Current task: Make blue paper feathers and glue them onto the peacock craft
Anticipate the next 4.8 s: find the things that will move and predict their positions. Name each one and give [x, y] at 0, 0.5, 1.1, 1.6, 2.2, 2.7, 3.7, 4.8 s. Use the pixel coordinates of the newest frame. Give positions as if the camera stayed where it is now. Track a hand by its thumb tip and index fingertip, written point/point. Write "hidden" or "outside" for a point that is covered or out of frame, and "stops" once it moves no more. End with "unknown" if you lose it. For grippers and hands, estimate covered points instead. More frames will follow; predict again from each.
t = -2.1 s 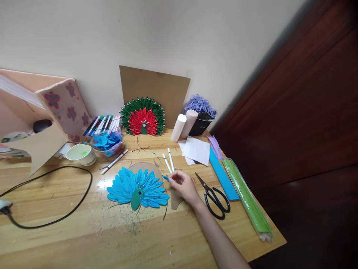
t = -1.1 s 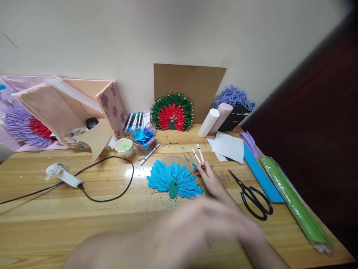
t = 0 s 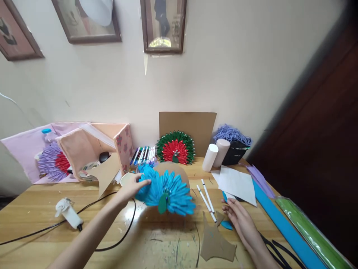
blue paper peacock on cardboard: [166, 189] [182, 151] [178, 155] stops
small blue paper feather: [225, 197] [228, 197] [220, 202] [206, 201] [199, 207] [201, 207] [203, 209] [203, 211]
left hand: [153, 179]/[151, 181] [177, 148]/[174, 149] [169, 148]/[166, 147] [204, 199]/[204, 202] [204, 208]/[202, 213] [204, 208]/[204, 213] [204, 207]/[204, 211] [204, 209]/[206, 215]
right hand: [227, 201]/[227, 200] [233, 202]/[230, 202] [224, 204]/[222, 207] [210, 203]/[209, 207] [204, 208]/[205, 213] [205, 208]/[206, 211] [207, 214]/[203, 210] [210, 212]/[208, 214]

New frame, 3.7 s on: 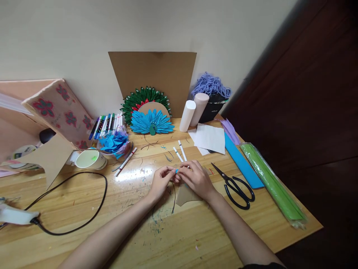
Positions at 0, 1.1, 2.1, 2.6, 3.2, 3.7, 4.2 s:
small blue paper feather: [177, 171] [177, 173] [176, 174] [176, 175] [179, 176] [156, 182] [104, 206]
left hand: [177, 170]/[178, 173] [177, 171]/[180, 175] [180, 172]/[179, 177] [180, 175]/[179, 177] [179, 179]/[179, 179] [155, 185]/[156, 182] [99, 205]/[106, 204]
right hand: [181, 174]/[177, 172] [183, 172]/[181, 174] [183, 177]/[180, 177] [182, 174]/[182, 171] [181, 176]/[189, 175] [160, 181]/[165, 178] [104, 208]/[110, 207]

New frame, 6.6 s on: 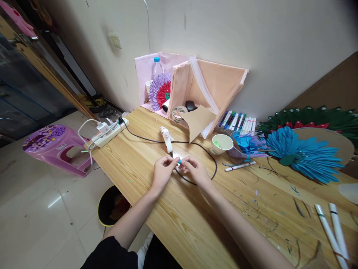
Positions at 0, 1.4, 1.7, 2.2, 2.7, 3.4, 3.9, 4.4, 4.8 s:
small blue paper feather: [180, 161] [182, 164] [180, 163] [154, 149] [151, 148] [153, 150] [152, 149] [151, 149] [156, 154]
white hot glue gun: [166, 138] [166, 138] [166, 138] [165, 136] [172, 152] [172, 154] [171, 153] [164, 135] [165, 137]
left hand: [179, 158]/[178, 164] [180, 162]/[181, 168] [177, 162]/[181, 164] [152, 147]/[152, 148] [148, 148]/[148, 149] [151, 149]/[150, 150] [151, 148]/[149, 150] [148, 148]/[148, 149] [154, 150]/[153, 154]
right hand: [180, 161]/[181, 165] [187, 165]/[184, 164] [184, 162]/[182, 164] [163, 141]/[164, 138] [171, 160]/[172, 167] [170, 161]/[174, 168] [170, 161]/[173, 168] [164, 139]/[163, 140] [169, 155]/[166, 153]

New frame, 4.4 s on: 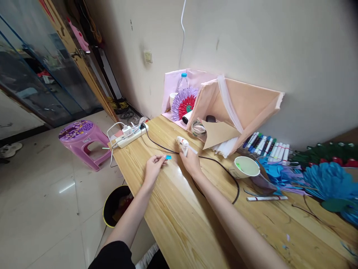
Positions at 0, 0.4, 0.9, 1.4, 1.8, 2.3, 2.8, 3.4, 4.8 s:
small blue paper feather: [168, 158] [173, 163] [178, 167] [179, 167] stops
left hand: [167, 156]/[165, 157] [172, 159]/[170, 163] [178, 164]/[174, 166] [179, 164]/[175, 167] stops
right hand: [182, 149]/[181, 150] [187, 167]/[184, 165] [183, 171]/[181, 168] [183, 172]/[181, 169] [184, 172]/[182, 168] [183, 171]/[182, 169] [184, 172]/[183, 170] [184, 172]/[183, 171] [186, 172]/[185, 173]

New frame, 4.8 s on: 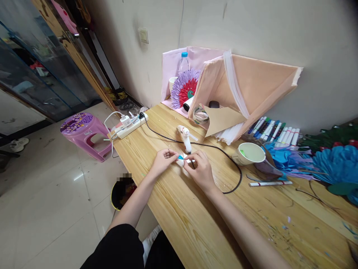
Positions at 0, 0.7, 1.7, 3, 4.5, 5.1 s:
small blue paper feather: [181, 158] [184, 157] [176, 149] [187, 157] [173, 149] [173, 149]
white hot glue gun: [185, 137] [185, 137] [184, 136] [205, 148] [194, 155] [194, 155]
left hand: [181, 155]/[177, 156] [180, 155]/[180, 156] [174, 150]/[173, 149] [184, 161]/[186, 156] [172, 150]/[172, 152] [173, 151]/[172, 152]
right hand: [186, 161]/[186, 161] [187, 159]/[188, 165] [185, 146]/[185, 145] [190, 155]/[195, 151] [193, 159]/[193, 173] [192, 159]/[194, 173]

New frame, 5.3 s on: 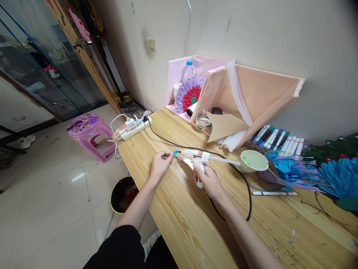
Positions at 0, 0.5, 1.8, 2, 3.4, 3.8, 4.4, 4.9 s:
blue paper peacock on cardboard: [341, 183] [341, 183] [341, 183] [341, 183] [353, 179] [355, 180] [346, 191] [334, 194]
small blue paper feather: [176, 152] [162, 155] hidden hidden hidden hidden hidden hidden
white hot glue gun: [196, 159] [187, 141] [234, 158] stops
left hand: [175, 154]/[174, 155] [161, 158]/[162, 159] unknown
right hand: [194, 164]/[195, 179] [184, 145]/[183, 147] unknown

